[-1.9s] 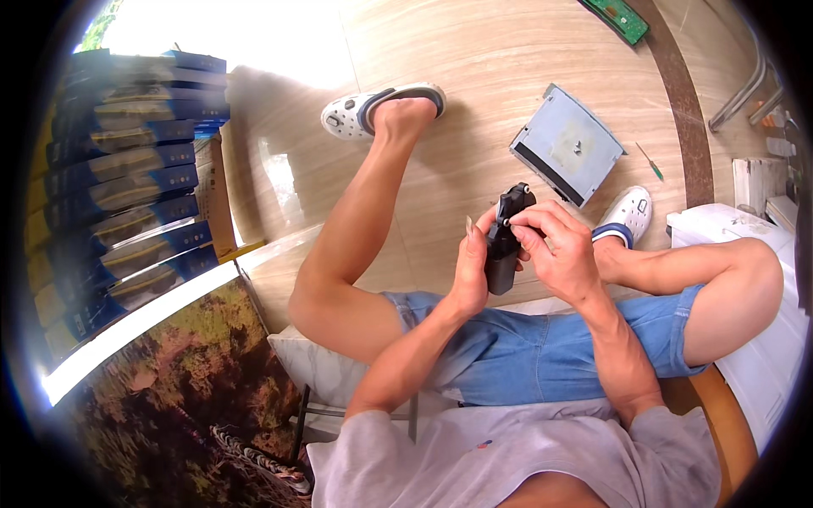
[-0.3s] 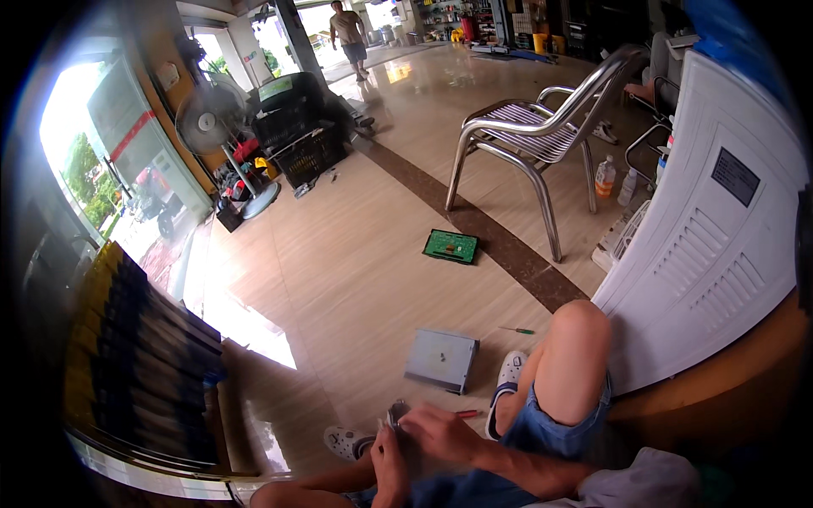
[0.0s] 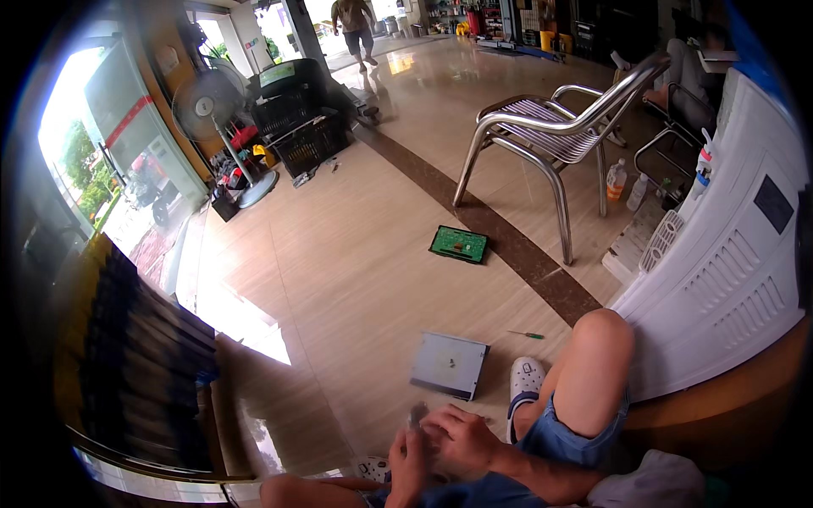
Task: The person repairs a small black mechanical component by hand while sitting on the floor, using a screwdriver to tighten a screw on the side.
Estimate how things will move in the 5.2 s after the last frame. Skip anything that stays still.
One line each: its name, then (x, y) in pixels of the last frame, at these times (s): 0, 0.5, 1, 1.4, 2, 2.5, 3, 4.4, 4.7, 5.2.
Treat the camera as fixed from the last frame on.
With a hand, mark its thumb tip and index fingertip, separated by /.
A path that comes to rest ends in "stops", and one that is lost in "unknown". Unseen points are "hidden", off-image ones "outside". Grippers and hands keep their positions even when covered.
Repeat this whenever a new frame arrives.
black window motor assembly: (419, 429) (418, 423) (417, 430) (418, 432) (421, 434) (418, 433) (422, 433) (413, 427) (418, 423) (421, 412)
left hand: (411, 426)/(427, 427) (394, 417)/(417, 420) (383, 416)/(422, 413) (386, 418)/(421, 416) (403, 424)/(423, 428) (405, 423)/(415, 422) (406, 422)/(430, 430) (402, 426)/(418, 422) (405, 425)/(423, 422) (421, 420)/(424, 406)

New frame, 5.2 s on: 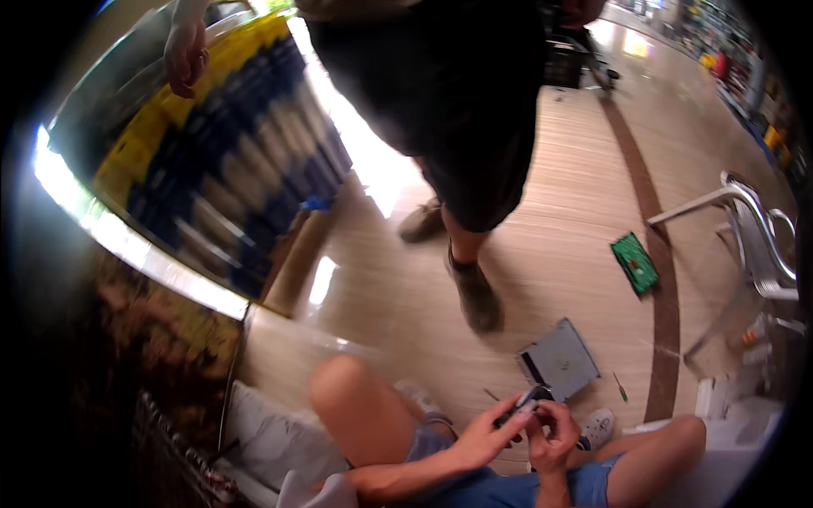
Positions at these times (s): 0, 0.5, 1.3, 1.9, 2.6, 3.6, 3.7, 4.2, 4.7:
black window motor assembly: (523, 404) (523, 411) (494, 422) (522, 429) (531, 371) (537, 368) (539, 370) (551, 383) (542, 370)
small silver screw: hidden hidden hidden hidden hidden (557, 361) (557, 360) (574, 372) hidden
left hand: (522, 414)/(524, 395) (530, 418)/(534, 400) (499, 428)/(504, 409) (517, 442)/(533, 412) (513, 335)/(541, 358) (523, 325)/(549, 354) (527, 326)/(551, 356) (540, 333)/(569, 367) (535, 333)/(565, 356)
right hand: (526, 415)/(536, 408) (532, 419)/(539, 414) (499, 431)/(510, 422) (593, 415)/(574, 412) (563, 378)/(566, 376) (553, 362)/(559, 364) (555, 362)/(559, 364) (588, 360)/(587, 358) (624, 398)/(630, 385)

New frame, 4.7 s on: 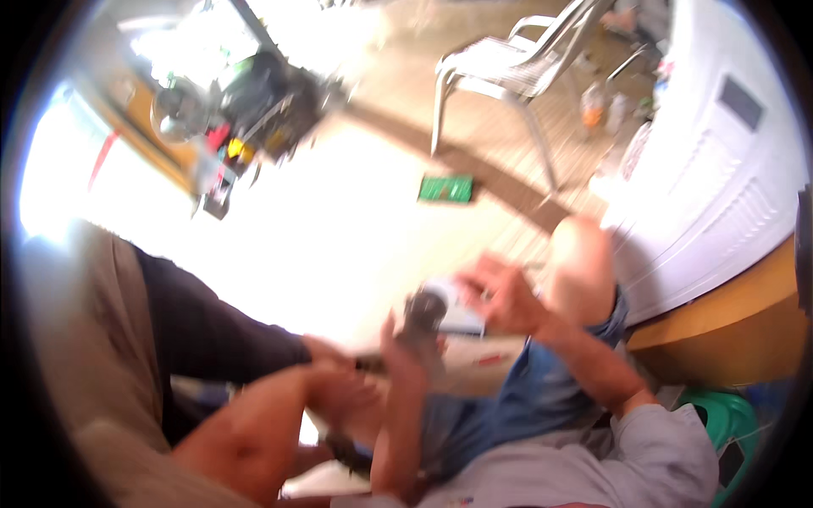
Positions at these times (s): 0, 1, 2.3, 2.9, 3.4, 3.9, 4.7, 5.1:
black window motor assembly: (422, 325) (418, 325) (408, 322) (403, 322) (396, 330) (447, 340) (433, 375) (435, 348)
left hand: (388, 312)/(428, 303) (386, 318)/(418, 303) (384, 327)/(405, 306) (383, 329)/(402, 310) (370, 334)/(389, 313) (426, 345)/(428, 327) (419, 382)/(416, 359) (432, 363)/(424, 342)
right hand: (466, 289)/(462, 277) (431, 324)/(432, 319) (414, 327)/(422, 319) (410, 331)/(409, 313) (408, 342)/(402, 325) (447, 334)/(458, 332) (452, 360)/(445, 359) (458, 331)/(464, 332)

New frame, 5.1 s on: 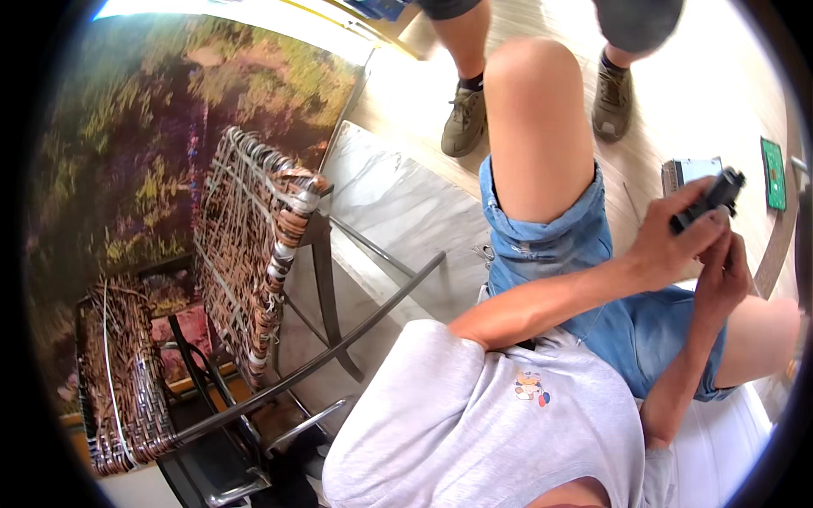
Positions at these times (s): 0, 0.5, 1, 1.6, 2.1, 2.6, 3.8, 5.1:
black window motor assembly: (709, 201) (762, 143) (763, 95) (712, 129) (713, 153) (698, 175) (697, 150) (715, 145)
small silver screw: hidden hidden hidden hidden hidden (752, 182) hidden (739, 146)
left hand: (718, 213)/(723, 191) (772, 148)/(767, 134) unknown
right hand: (723, 227)/(714, 230) (765, 202)/(765, 185) (769, 115)/(773, 118) (725, 151)/(732, 157) (716, 182)/(726, 183) (701, 206)/(713, 221) (703, 212)/(704, 211) (756, 161)/(757, 152)

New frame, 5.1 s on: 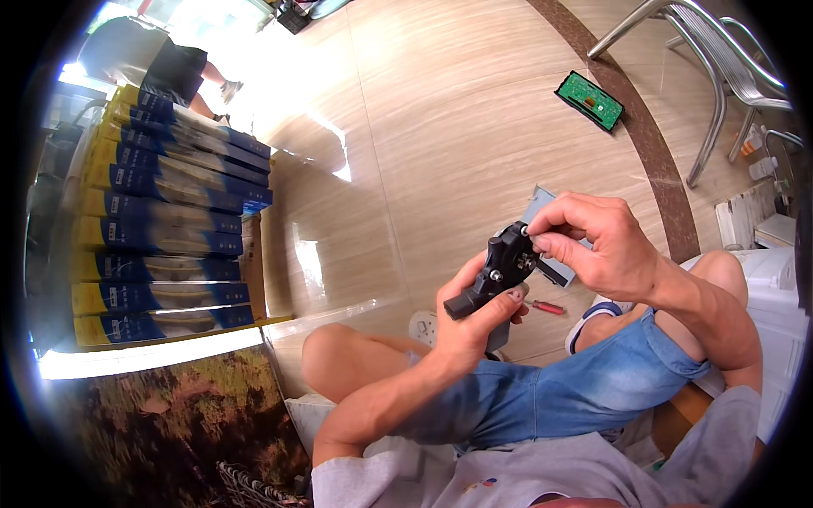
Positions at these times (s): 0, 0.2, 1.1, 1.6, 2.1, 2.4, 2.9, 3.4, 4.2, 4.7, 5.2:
black window motor assembly: (500, 272) (499, 272) (511, 251) (504, 250) (500, 250) (506, 251) (493, 249) (495, 251) (494, 249) (492, 249) (487, 248)
small silver screw: (525, 231) (523, 231) (536, 208) (526, 208) (522, 209) (515, 208) (504, 208) (510, 210) hidden hidden hidden
left hand: (517, 286)/(513, 254) (516, 286)/(508, 253) (530, 268)/(517, 228) (527, 263)/(512, 226) (524, 262)/(514, 229) (524, 262)/(515, 233) (510, 254)/(506, 238) (512, 255)/(508, 239) (512, 255)/(508, 237) (509, 254)/(506, 239) (503, 252)/(500, 238)
right hand: (545, 239)/(540, 229) (541, 238)/(537, 229) (548, 215)/(548, 210) (539, 212)/(543, 209) (529, 207)/(538, 212) (529, 207)/(543, 217) (512, 207)/(516, 203) (519, 215)/(515, 206) (515, 208)/(527, 213) (511, 213)/(517, 204) (510, 210)/(520, 207)

